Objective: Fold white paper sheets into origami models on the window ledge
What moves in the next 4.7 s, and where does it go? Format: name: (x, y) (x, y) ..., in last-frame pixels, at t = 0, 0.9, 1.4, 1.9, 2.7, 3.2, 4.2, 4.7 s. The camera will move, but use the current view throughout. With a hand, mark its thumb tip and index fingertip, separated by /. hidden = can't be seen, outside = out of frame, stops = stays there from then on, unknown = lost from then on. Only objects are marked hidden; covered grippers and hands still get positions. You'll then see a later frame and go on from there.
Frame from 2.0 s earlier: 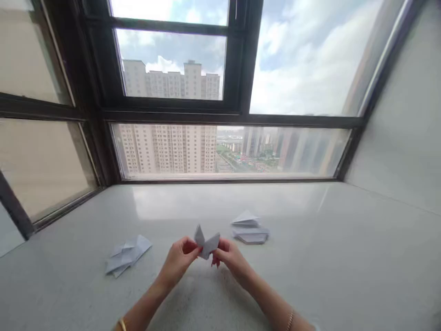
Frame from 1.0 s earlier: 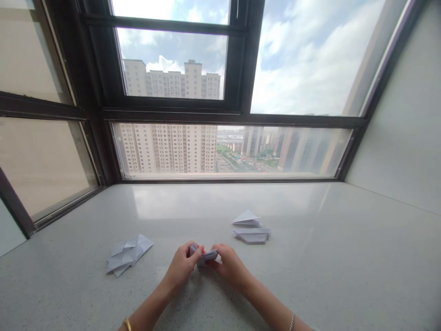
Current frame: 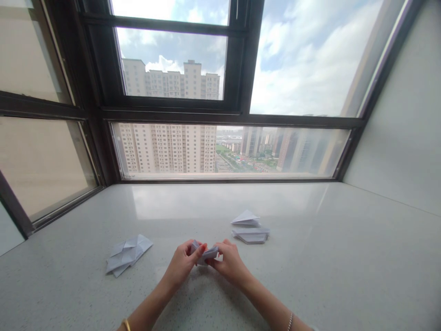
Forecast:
left hand: (205, 248)/(207, 254) (206, 246)/(203, 261) (207, 248)/(206, 263) (206, 246)/(207, 254) (204, 251)/(209, 240) (203, 250)/(210, 246) (203, 257)/(203, 263) (203, 256)/(202, 263)
right hand: (205, 262)/(207, 262) (210, 251)/(206, 239) (214, 249)/(208, 244) (208, 249)/(208, 247) (209, 252)/(209, 262) (209, 253)/(209, 264) (210, 257)/(210, 261) (209, 257)/(206, 260)

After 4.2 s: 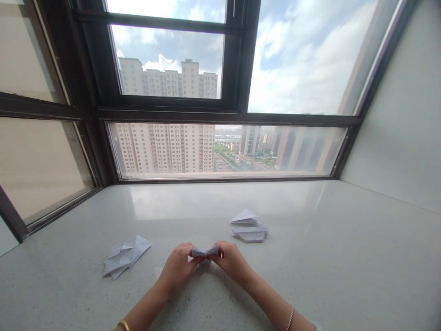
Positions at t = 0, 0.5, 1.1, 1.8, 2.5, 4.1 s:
white origami piece with two pointed tips: (205, 253) (205, 251) (205, 243) (217, 246) (262, 258) (263, 258)
left hand: (203, 257)/(203, 263) (203, 256)/(201, 263) (207, 249)/(207, 257) (208, 252)/(208, 267) (211, 259)/(204, 275) (137, 248)/(146, 238)
right hand: (210, 256)/(210, 260) (209, 257)/(205, 260) (208, 250)/(211, 257) (216, 247)/(222, 256) (266, 261)/(271, 255) (209, 268)/(202, 262)

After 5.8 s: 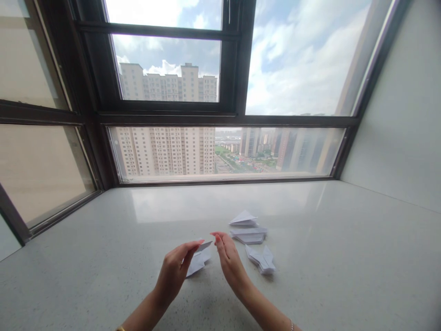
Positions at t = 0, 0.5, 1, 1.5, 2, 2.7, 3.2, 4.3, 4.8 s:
folded white paper square: (202, 246) (211, 251) (213, 244) (213, 244) (203, 260) (201, 262) (205, 257) (205, 256) (202, 253)
folded white paper square: (195, 267) (195, 267) (191, 266) (187, 254) (202, 279) (199, 245) hidden hidden hidden
left hand: (197, 252)/(203, 248) (200, 256)/(206, 241) (197, 260)/(187, 241) (190, 240)/(190, 245) (201, 248)/(205, 247) (194, 241)/(198, 241) (194, 238)/(200, 236) (207, 255)/(215, 254) (204, 250)/(210, 252)
right hand: (218, 238)/(211, 240) (211, 244)/(214, 229) (218, 238)/(221, 227) (217, 239)/(216, 235) (205, 254)/(205, 244) (204, 260)/(203, 237) (205, 253)/(207, 250) (206, 253)/(207, 244) (209, 246)/(211, 235)

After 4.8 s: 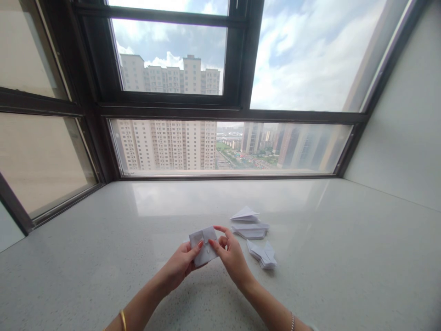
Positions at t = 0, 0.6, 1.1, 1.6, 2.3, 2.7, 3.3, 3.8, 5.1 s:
folded white paper square: (204, 246) (203, 247) (208, 245) (215, 236) (213, 243) (217, 240) (211, 266) (208, 264) hidden
folded white paper square: hidden hidden hidden (199, 252) (196, 227) (206, 249) (207, 244) (206, 244) (206, 252)
left hand: (205, 243)/(212, 246) (204, 244)/(210, 244) (205, 242)/(211, 243) (204, 264)/(202, 243) (193, 234)/(198, 227) (205, 250)/(211, 245) (209, 255)/(207, 237) (205, 248)/(198, 237) (200, 238)/(196, 242)
right hand: (211, 240)/(213, 229) (212, 239)/(215, 227) (213, 237)/(211, 243) (220, 231)/(219, 240) (216, 234)/(215, 241) (214, 237)/(210, 242) (213, 239)/(206, 239) (213, 238)/(209, 241) (206, 247)/(204, 248)

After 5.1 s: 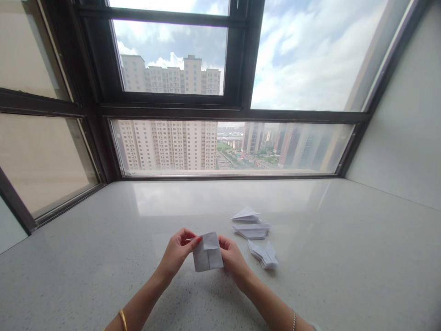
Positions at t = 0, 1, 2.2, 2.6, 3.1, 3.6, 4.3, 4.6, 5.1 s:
folded white paper square: (207, 252) (204, 248) (192, 246) (193, 247) (193, 249) (192, 247) (200, 254) stops
left hand: (202, 238)/(198, 242) (198, 235)/(193, 226) (191, 230)/(196, 227) (191, 230)/(195, 228) (193, 232)/(195, 231) (190, 230)/(192, 230) (196, 235)/(199, 235) stops
right hand: (208, 247)/(205, 248) (210, 241)/(209, 249) (206, 246)/(203, 255) (202, 257)/(201, 253) (201, 262)/(199, 258) (198, 262)/(210, 245) (195, 282)/(206, 227) (195, 284)/(203, 230) (195, 282)/(203, 230)

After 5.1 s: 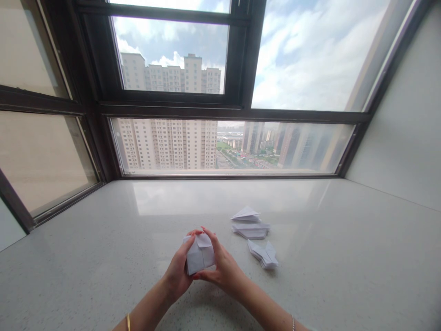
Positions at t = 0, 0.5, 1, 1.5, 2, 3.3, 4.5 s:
folded white paper square: (200, 254) (199, 251) (194, 245) (194, 246) (199, 251) (205, 244) (205, 244)
left hand: (197, 236)/(200, 233) (201, 238)/(199, 226) (197, 236)/(197, 222) (197, 234)/(200, 221) (203, 240)/(209, 230) (193, 231)/(202, 224) (200, 234)/(209, 236)
right hand: (195, 282)/(203, 230) (194, 281)/(206, 227) (199, 258)/(200, 233) (197, 265)/(199, 237) (208, 244)/(202, 247) (213, 240)/(208, 247) (213, 240)/(211, 248)

